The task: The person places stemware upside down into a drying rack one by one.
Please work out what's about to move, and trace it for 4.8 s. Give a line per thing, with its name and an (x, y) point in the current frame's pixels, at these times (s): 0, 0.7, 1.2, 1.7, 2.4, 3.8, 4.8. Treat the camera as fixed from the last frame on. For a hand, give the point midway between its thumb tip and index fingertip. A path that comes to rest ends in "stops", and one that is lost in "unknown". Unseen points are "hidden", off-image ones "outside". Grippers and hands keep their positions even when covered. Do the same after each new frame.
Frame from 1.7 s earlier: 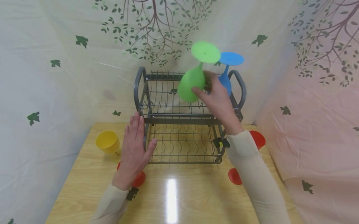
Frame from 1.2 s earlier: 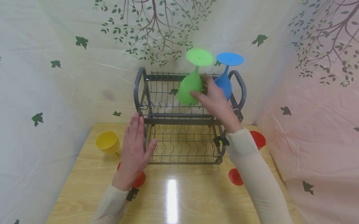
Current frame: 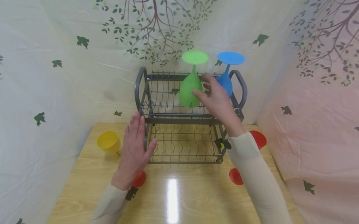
red plastic wine glass: (136, 175) (136, 175) (136, 175) (136, 175) (136, 175) (136, 175) (144, 174)
left hand: (149, 128) (149, 127) (148, 130) (145, 139) (144, 154) (145, 166) (145, 169)
right hand: (198, 83) (210, 90) (216, 102) (222, 119) (213, 140) (204, 152) (205, 153)

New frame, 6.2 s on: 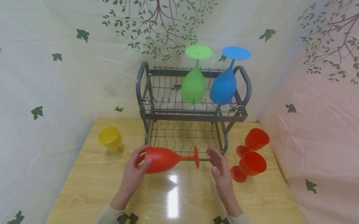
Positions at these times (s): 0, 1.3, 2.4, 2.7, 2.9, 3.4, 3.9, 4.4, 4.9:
red plastic wine glass: (168, 159) (181, 156) (183, 155) (186, 154) (188, 153) (192, 150) (193, 145) (194, 135) (194, 115)
left hand: (152, 152) (163, 151) (164, 151) (162, 150) (158, 148) (149, 140) (145, 126) (148, 123) (149, 123)
right hand: (212, 156) (196, 158) (187, 157) (190, 157) (193, 155) (197, 152) (198, 147) (199, 136) (199, 118)

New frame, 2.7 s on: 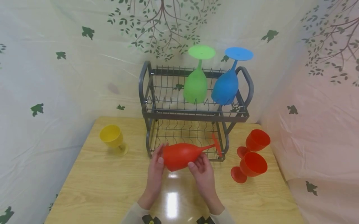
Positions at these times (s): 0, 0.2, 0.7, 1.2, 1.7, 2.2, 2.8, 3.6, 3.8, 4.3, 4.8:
red plastic wine glass: (188, 154) (190, 153) (193, 150) (195, 145) (196, 135) (197, 116) (187, 89) (175, 71) (174, 70) (166, 71) (162, 75)
left hand: (164, 150) (160, 148) (151, 140) (148, 126) (151, 123) stops
right hand: (192, 157) (194, 155) (198, 152) (199, 147) (201, 136) (201, 119) (190, 91) (179, 72) (176, 71) (168, 72) (164, 76)

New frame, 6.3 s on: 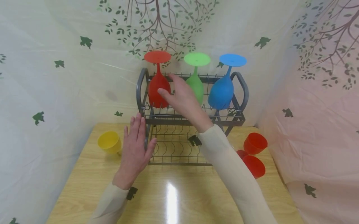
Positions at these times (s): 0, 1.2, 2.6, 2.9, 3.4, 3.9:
left hand: (149, 128) (150, 131) (138, 152) (130, 156) (114, 157) (104, 149)
right hand: (164, 82) (207, 117) (203, 159) (204, 161) (202, 163) (202, 164)

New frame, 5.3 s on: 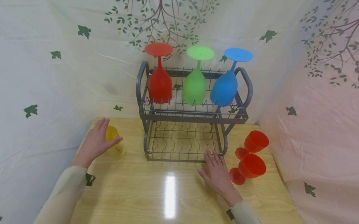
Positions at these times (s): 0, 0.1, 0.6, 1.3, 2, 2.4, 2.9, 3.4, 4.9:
yellow plastic wine glass: (112, 138) (112, 138) (112, 138) (112, 141) (106, 146) (102, 152) (104, 154) (112, 156) (147, 167)
left hand: (116, 128) (117, 129) (119, 132) (117, 134) (106, 139) (97, 142) (91, 145) (96, 146) (129, 158)

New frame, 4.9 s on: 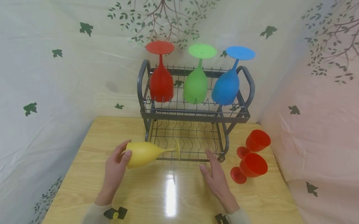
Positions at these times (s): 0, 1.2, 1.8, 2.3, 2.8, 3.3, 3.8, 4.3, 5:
yellow plastic wine glass: (148, 153) (172, 152) (181, 153) (186, 155) (188, 155) (194, 153) (201, 151) (208, 146) (213, 141)
left hand: (131, 146) (153, 145) (163, 149) (170, 152) (173, 153) (166, 154) (164, 158) (164, 162) unknown
right hand: (204, 157) (193, 158) (190, 158) (192, 157) (192, 155) (198, 154) (204, 152) (210, 147) (216, 141)

